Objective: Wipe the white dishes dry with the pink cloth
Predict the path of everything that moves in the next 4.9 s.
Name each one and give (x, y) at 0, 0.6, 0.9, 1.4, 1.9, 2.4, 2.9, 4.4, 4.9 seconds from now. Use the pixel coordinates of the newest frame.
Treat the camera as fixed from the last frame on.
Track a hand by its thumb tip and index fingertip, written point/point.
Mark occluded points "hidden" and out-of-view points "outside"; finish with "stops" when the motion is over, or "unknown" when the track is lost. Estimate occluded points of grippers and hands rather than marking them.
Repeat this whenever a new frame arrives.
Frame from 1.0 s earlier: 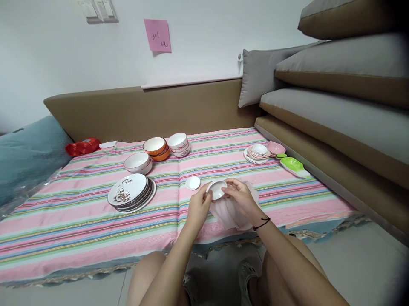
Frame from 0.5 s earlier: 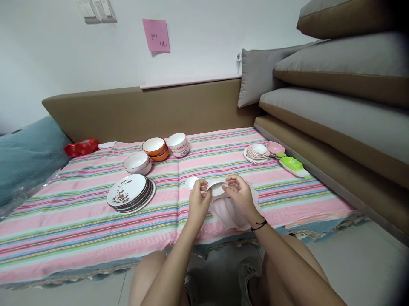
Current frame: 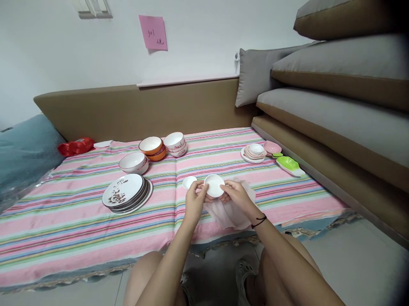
small white dish: (214, 185) (255, 146) (257, 144) (254, 145) stops
pink cloth: (229, 210) (229, 210) (229, 210) (229, 210) (229, 210) (228, 207) (231, 206) (220, 196) (217, 206)
left hand: (209, 184)/(205, 181) (213, 225)/(217, 212) (207, 226)/(213, 212) (204, 220)/(214, 214) (206, 226)/(211, 211) (208, 213)/(208, 207) (220, 207)/(218, 199) (229, 219)/(249, 202) (212, 199)/(214, 179)
right hand: (220, 186)/(219, 187) (258, 150)/(258, 148) (260, 147)/(259, 145) (257, 147)/(257, 147) (262, 126)/(260, 126) (221, 191)/(217, 194) (230, 188)/(228, 192) unknown

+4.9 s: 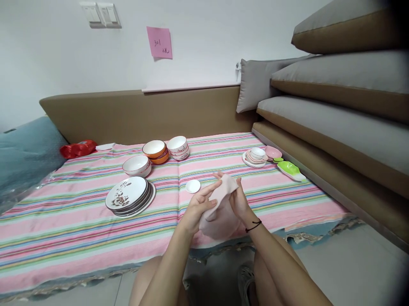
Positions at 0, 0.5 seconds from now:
left hand: (220, 201)/(221, 182) (197, 191)/(197, 176)
right hand: (214, 184)/(210, 182) (222, 197)/(219, 199)

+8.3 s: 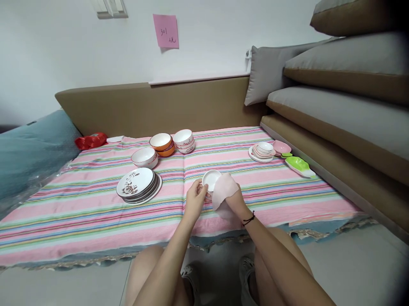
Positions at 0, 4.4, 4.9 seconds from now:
left hand: (211, 184)/(209, 185) (209, 183)/(212, 180) (210, 184)/(213, 177)

